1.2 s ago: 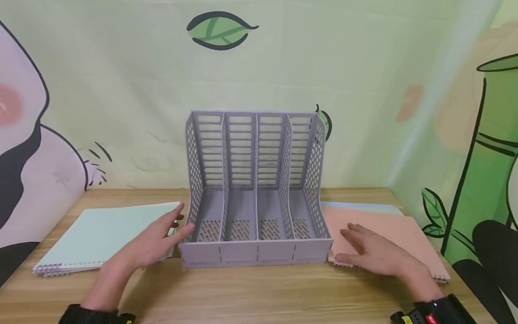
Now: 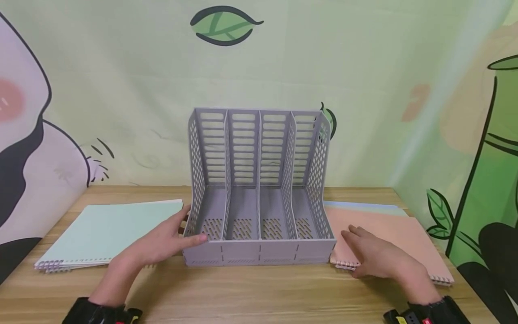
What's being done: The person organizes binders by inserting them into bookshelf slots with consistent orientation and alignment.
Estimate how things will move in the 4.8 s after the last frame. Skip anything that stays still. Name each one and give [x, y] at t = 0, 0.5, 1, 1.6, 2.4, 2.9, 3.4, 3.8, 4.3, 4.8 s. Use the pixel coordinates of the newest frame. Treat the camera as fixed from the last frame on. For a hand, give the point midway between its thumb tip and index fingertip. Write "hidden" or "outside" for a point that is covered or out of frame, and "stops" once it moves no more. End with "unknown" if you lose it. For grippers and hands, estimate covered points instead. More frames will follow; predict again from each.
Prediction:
peach spiral notebook: [385, 240] [386, 241] [386, 239] [386, 237] [387, 229] [387, 225] [364, 207] [358, 195] [354, 192] [361, 191]
right hand: [336, 246] [339, 244] [342, 247] [347, 244] [352, 229] [355, 220] [356, 215] [359, 211] [358, 209] [361, 204]

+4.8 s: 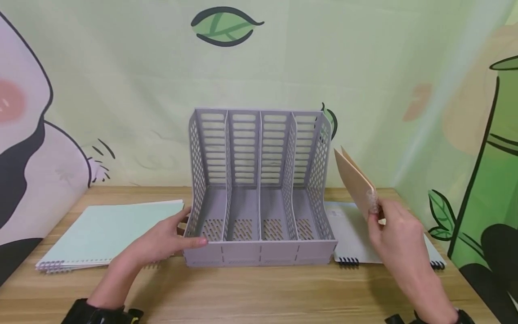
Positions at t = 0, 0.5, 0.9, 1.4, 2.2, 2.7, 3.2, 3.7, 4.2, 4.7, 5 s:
peach spiral notebook: [362, 192] [371, 189] [380, 190] [389, 191] [401, 193] [406, 194] [406, 193] [396, 190] [387, 188] [385, 184] [388, 179]
right hand: [362, 205] [371, 199] [384, 195] [395, 194] [413, 194] [420, 196] [416, 196] [413, 195] [408, 195] [410, 196] [415, 198]

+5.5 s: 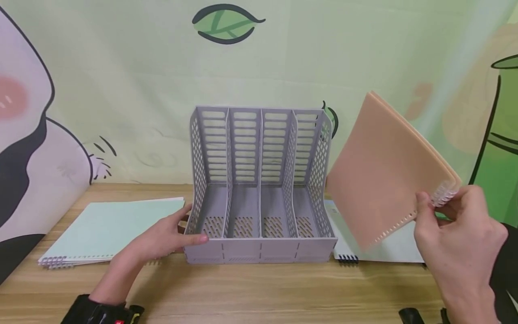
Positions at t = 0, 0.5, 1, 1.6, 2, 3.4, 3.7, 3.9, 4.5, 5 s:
peach spiral notebook: [388, 171] [398, 169] [389, 161] [359, 152] [336, 150] hidden hidden [315, 172] [312, 175] [308, 179]
right hand: [417, 192] [431, 193] [426, 185] [385, 169] [363, 162] unknown

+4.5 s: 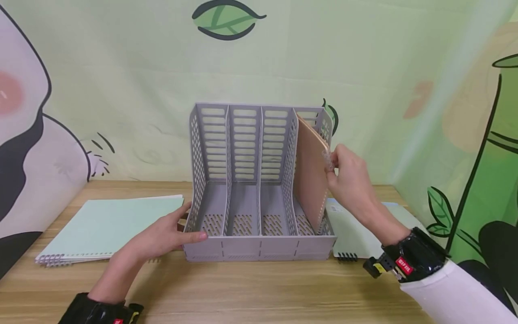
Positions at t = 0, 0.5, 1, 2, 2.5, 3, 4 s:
right hand: [322, 166] [311, 174] [303, 175] [299, 183] [305, 183] [320, 185] [338, 227]

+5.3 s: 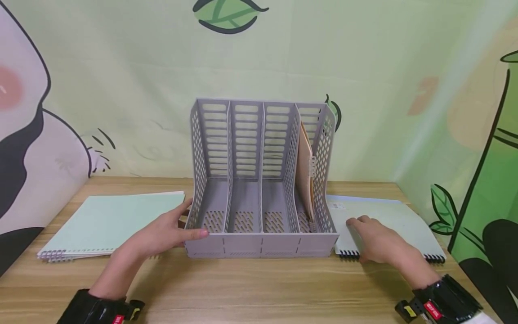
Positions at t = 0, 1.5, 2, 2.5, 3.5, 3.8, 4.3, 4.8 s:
grey notebook with black spiral: [383, 226] [382, 224] [382, 223] [382, 222] [379, 215] [379, 214] [376, 210] [370, 202]
right hand: [343, 237] [342, 232] [343, 231] [346, 228] [348, 214] [348, 212] [347, 208] [346, 203]

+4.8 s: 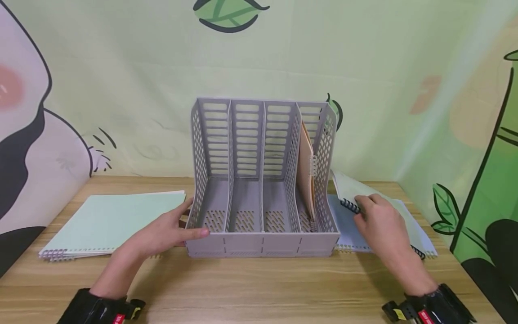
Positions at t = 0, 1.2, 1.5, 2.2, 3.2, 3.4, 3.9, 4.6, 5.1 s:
grey notebook with black spiral: [372, 202] [356, 184] [355, 178] [364, 175] [374, 178] [378, 178] [383, 179] stops
right hand: [347, 203] [351, 190] [354, 188] [363, 182] [378, 176] [379, 177] [384, 178] [391, 182] [390, 183]

